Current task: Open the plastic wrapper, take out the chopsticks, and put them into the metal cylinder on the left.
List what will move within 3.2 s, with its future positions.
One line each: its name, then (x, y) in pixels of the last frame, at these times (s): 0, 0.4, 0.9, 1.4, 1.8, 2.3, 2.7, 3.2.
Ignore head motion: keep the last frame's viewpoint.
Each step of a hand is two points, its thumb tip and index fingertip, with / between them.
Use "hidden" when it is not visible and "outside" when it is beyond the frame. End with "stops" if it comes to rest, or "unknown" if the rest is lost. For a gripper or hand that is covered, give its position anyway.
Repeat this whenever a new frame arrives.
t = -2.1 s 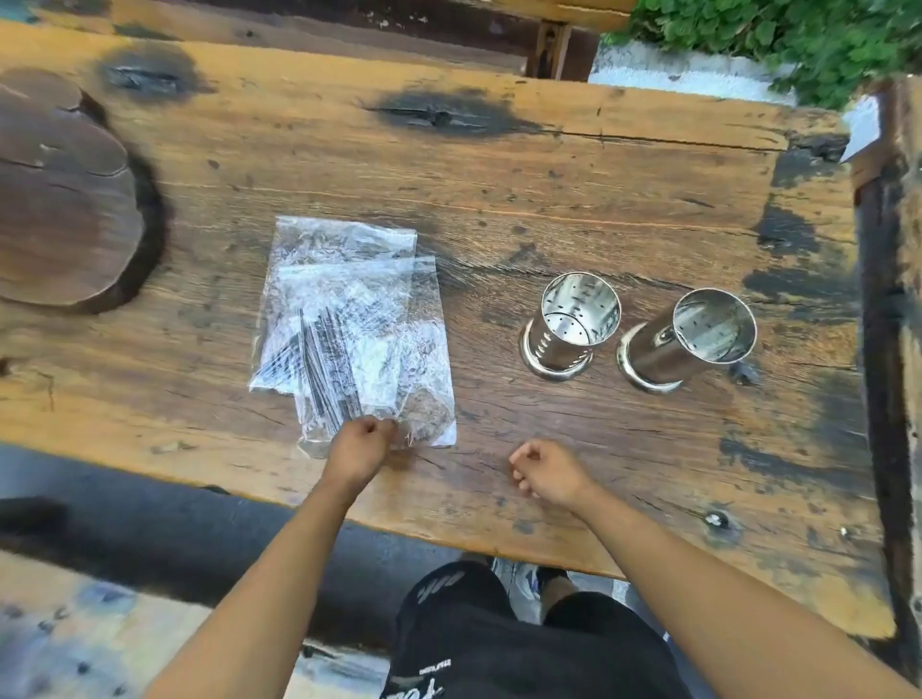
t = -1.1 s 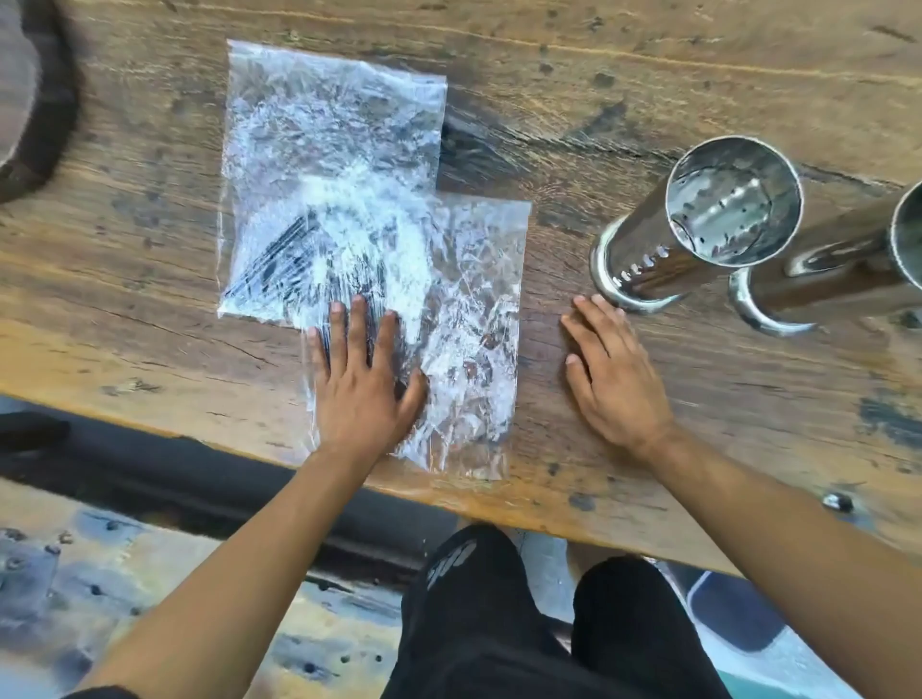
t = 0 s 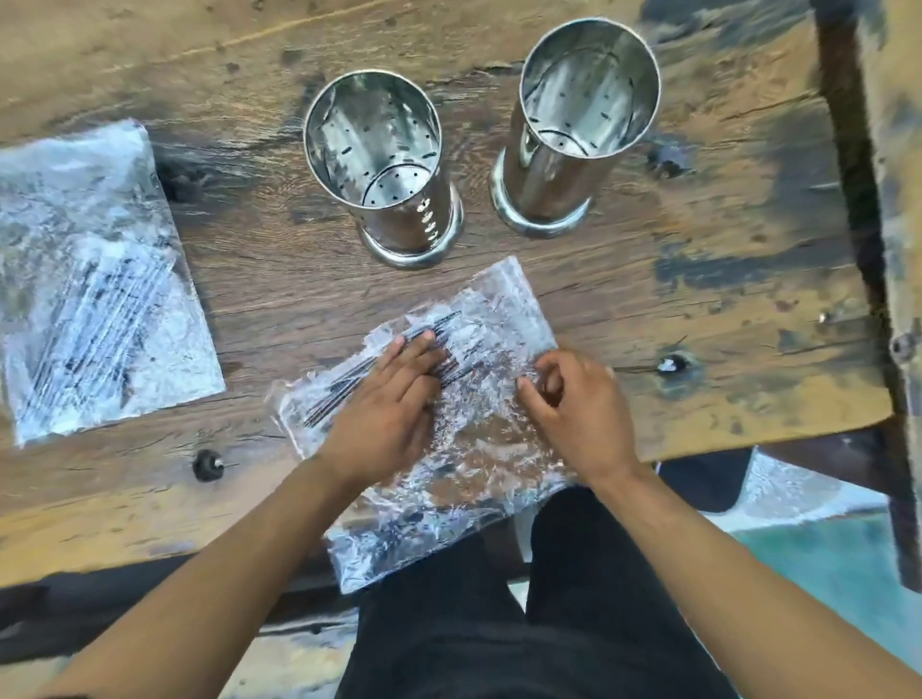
clear plastic wrapper: (432, 425) (436, 414) (437, 417) (440, 415) (438, 416) (438, 417) (452, 418) (446, 414)
bundle of dark brown chopsticks: (382, 375) (401, 367) stops
left hand: (427, 401)/(434, 380) (469, 364)/(433, 310) (472, 367)/(435, 310) (473, 369)/(436, 309) (473, 370)/(436, 310) (474, 368)/(436, 309) (473, 367)/(436, 309) (469, 363)/(435, 310)
right hand: (525, 376)/(536, 367) (534, 374)/(554, 376) (549, 374)/(555, 388) (601, 369)/(607, 380) (579, 352)/(602, 383) (580, 430)/(622, 463) (604, 427)/(646, 451) (561, 349)/(561, 320)

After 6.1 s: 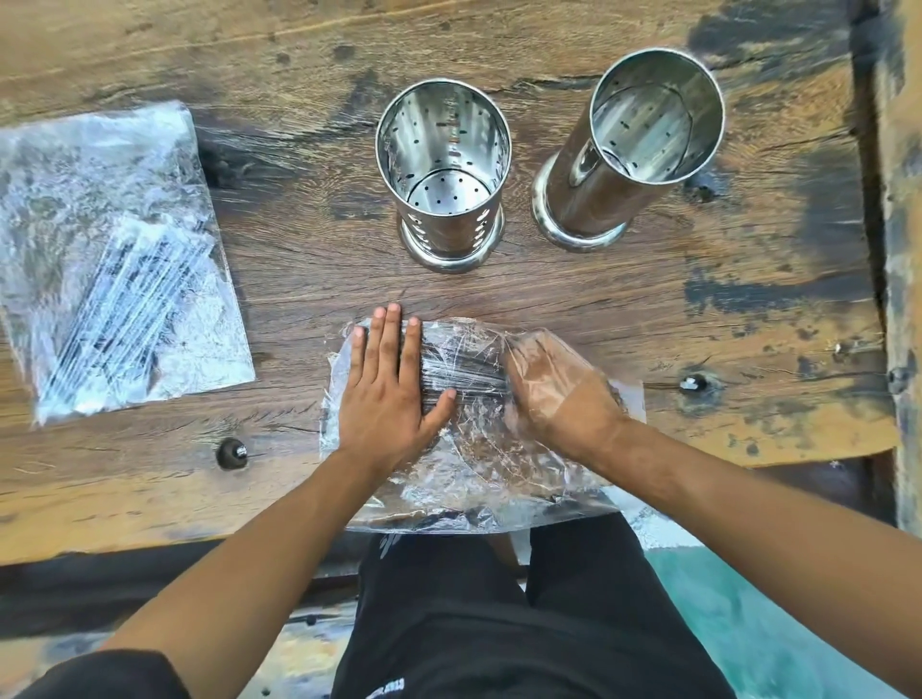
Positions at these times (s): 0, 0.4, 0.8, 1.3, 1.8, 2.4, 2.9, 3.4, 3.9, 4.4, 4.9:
clear plastic wrapper: (473, 428) (464, 429) (465, 431) (443, 443) (400, 436) (360, 431) (378, 422) stops
bundle of dark brown chopsticks: hidden (442, 379) (473, 386) (513, 394) (498, 394) (544, 257) (537, 123) (461, 141) (471, 125) (454, 125) (454, 136)
left hand: (451, 384)/(405, 316) (450, 391)/(404, 318) (430, 398)/(410, 324) (421, 428)/(384, 338) (445, 459)/(406, 378) (406, 445)/(347, 364) (406, 443)/(346, 364) (408, 445)/(344, 363) (411, 442)/(343, 362) stops

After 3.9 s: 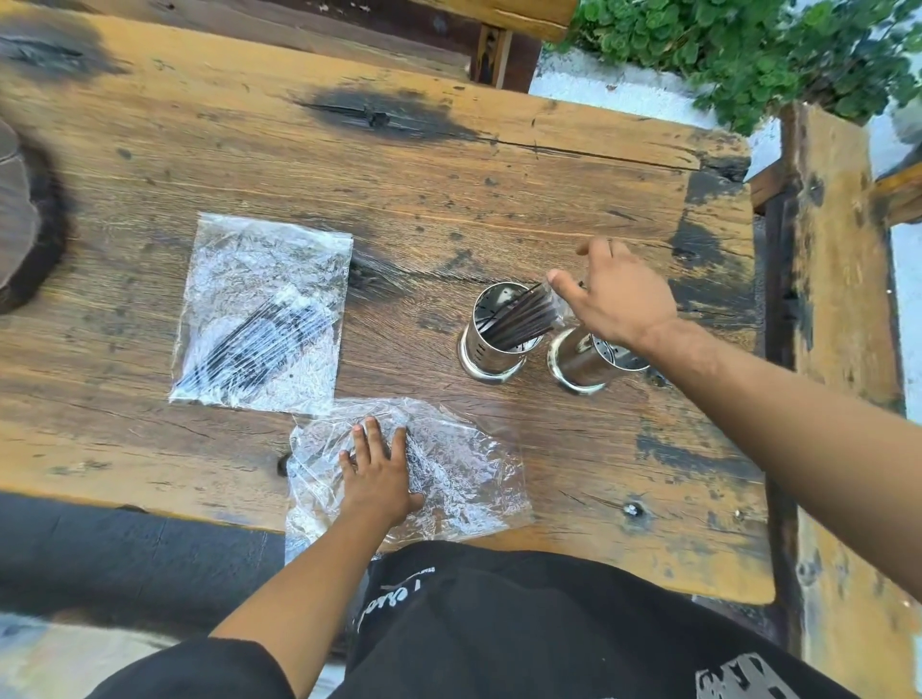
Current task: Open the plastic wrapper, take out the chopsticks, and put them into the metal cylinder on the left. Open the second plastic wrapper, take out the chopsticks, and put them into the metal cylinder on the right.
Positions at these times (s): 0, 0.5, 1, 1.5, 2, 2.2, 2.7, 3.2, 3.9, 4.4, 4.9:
clear plastic wrapper: (406, 473) (409, 472) (409, 474) (402, 489) (368, 517) (361, 516) (323, 492) (242, 463) (279, 319) stops
clear plastic wrapper: (264, 314) (264, 314) (264, 314) (264, 314) (264, 314) (269, 309) (305, 291) (388, 362) (472, 478) (464, 472) (474, 459)
bundle of black chopsticks: (254, 347) (254, 347) (254, 347) (254, 347) (254, 347) (252, 347) (270, 336) (337, 374) (414, 450) (418, 445) (451, 459)
left hand: (423, 494)/(394, 421) (423, 491)/(396, 421) (423, 489)/(397, 421) (415, 499)/(388, 444) (372, 534)/(347, 483) (363, 531)/(340, 485) (329, 500)/(301, 455) (255, 458)/(214, 423) (291, 334)/(247, 301) (403, 415)/(397, 377) (475, 470)/(466, 418)
right hand: (548, 274)/(581, 255) (543, 269)/(553, 291) (524, 279)/(538, 277) (499, 413)/(489, 413) (339, 406)/(330, 382) (301, 384)/(274, 355) (310, 364)/(289, 319) (349, 421)/(360, 383) (399, 499)/(437, 462) (404, 497)/(432, 458) (528, 479)/(536, 468)

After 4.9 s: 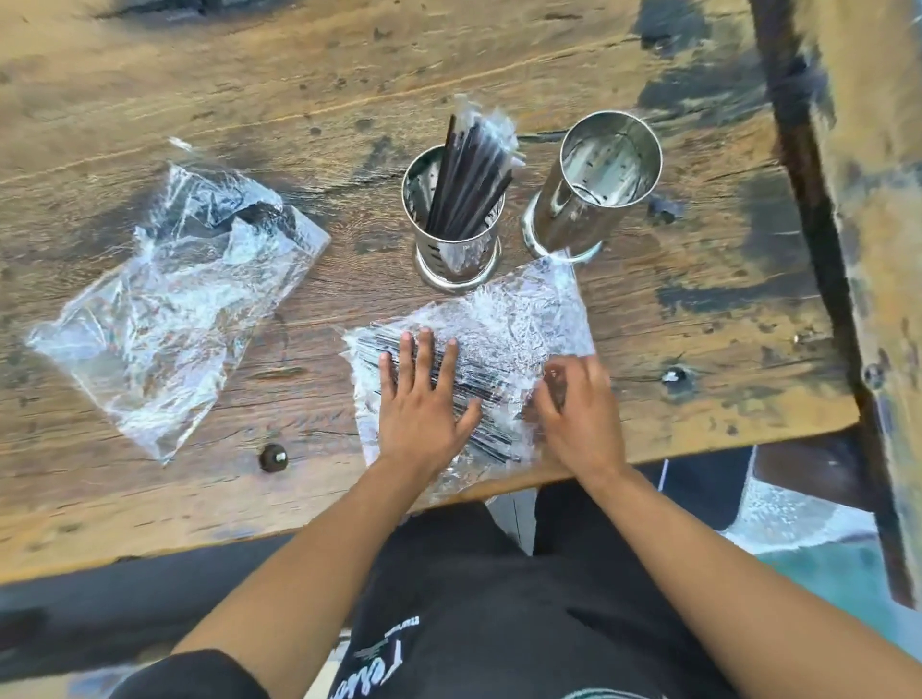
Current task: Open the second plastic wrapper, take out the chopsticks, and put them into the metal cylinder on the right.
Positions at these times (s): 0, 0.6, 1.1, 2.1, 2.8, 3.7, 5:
clear plastic wrapper: (473, 382) (458, 389) (461, 389) (456, 399) (456, 386) (440, 383) (434, 376)
bundle of black chopsticks: (444, 392) (408, 397) (408, 397) (408, 397) (408, 397) (408, 392) (412, 376)
left hand: (477, 394)/(448, 339) (453, 394)/(425, 343) (459, 388)/(425, 340) (459, 384)/(425, 338) (460, 384)/(425, 340) (379, 423)/(384, 346) (422, 411)/(411, 339)
right hand: (540, 384)/(546, 368) (556, 382)/(571, 374) (582, 371)/(586, 374) (583, 327)/(582, 328) (578, 348)/(563, 343) (503, 356)/(493, 356) (474, 392)/(453, 343)

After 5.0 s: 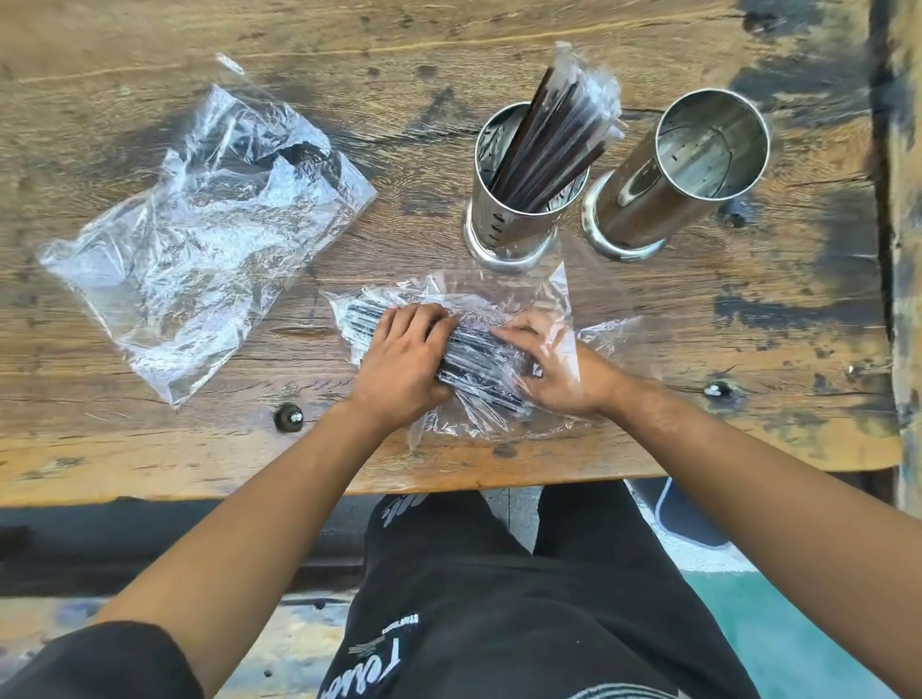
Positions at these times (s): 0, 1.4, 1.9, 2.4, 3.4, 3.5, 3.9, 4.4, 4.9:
clear plastic wrapper: (475, 357) (474, 352) (473, 354) (474, 356) (482, 374) (482, 373) (480, 375) (465, 377) (474, 382)
bundle of black chopsticks: (447, 353) (445, 347) hidden hidden (490, 368) (493, 368) (497, 379) (483, 382) (500, 377)
left hand: (451, 391)/(451, 314) (455, 392)/(449, 307) (452, 401)/(446, 317) (454, 398)/(443, 318) (440, 433)/(438, 338) (438, 434)/(439, 341) (445, 418)/(443, 340) (452, 409)/(444, 338) (440, 433)/(435, 344)
right hand: (510, 380)/(493, 325) (492, 398)/(494, 314) unknown

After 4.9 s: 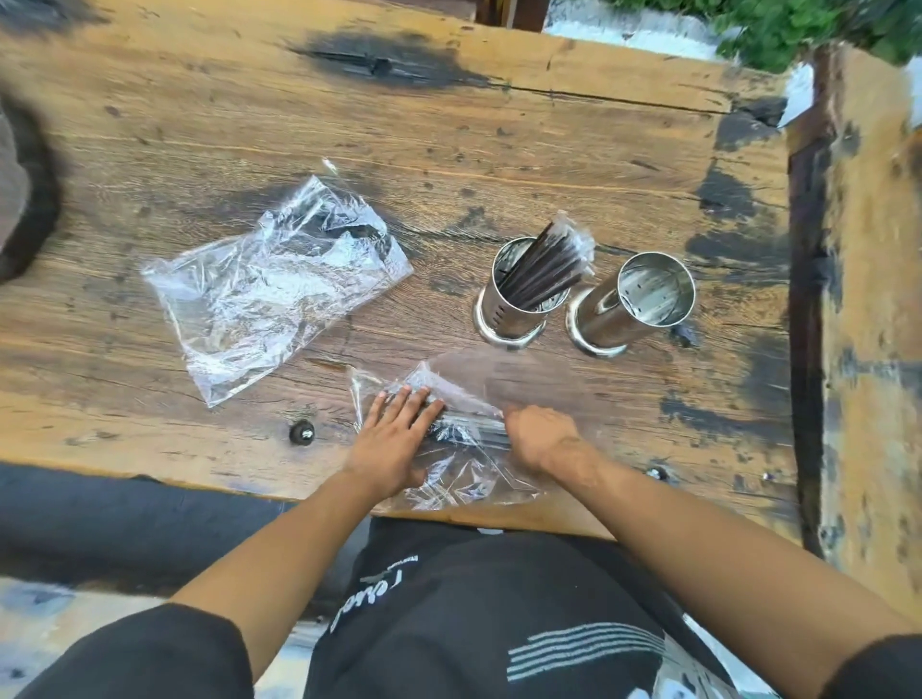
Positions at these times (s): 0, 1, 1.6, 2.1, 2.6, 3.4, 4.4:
clear plastic wrapper: (461, 429) (435, 411) (423, 409) (421, 408) (420, 407) (429, 411) (434, 407)
bundle of black chopsticks: (483, 429) (503, 434) (648, 358) (695, 293) (714, 299) (660, 290) (669, 285)
left hand: (425, 467)/(436, 393) (479, 470)/(477, 375) (464, 452)/(462, 372) (463, 446)/(461, 371) (463, 446)/(460, 373) (463, 446)/(460, 369) (479, 438)/(449, 362)
right hand: (516, 444)/(510, 428) (533, 465)/(537, 456) (690, 403)/(699, 376) (754, 323)/(759, 312) (791, 321)/(787, 310) (688, 316)/(670, 217) (692, 305)/(701, 226)

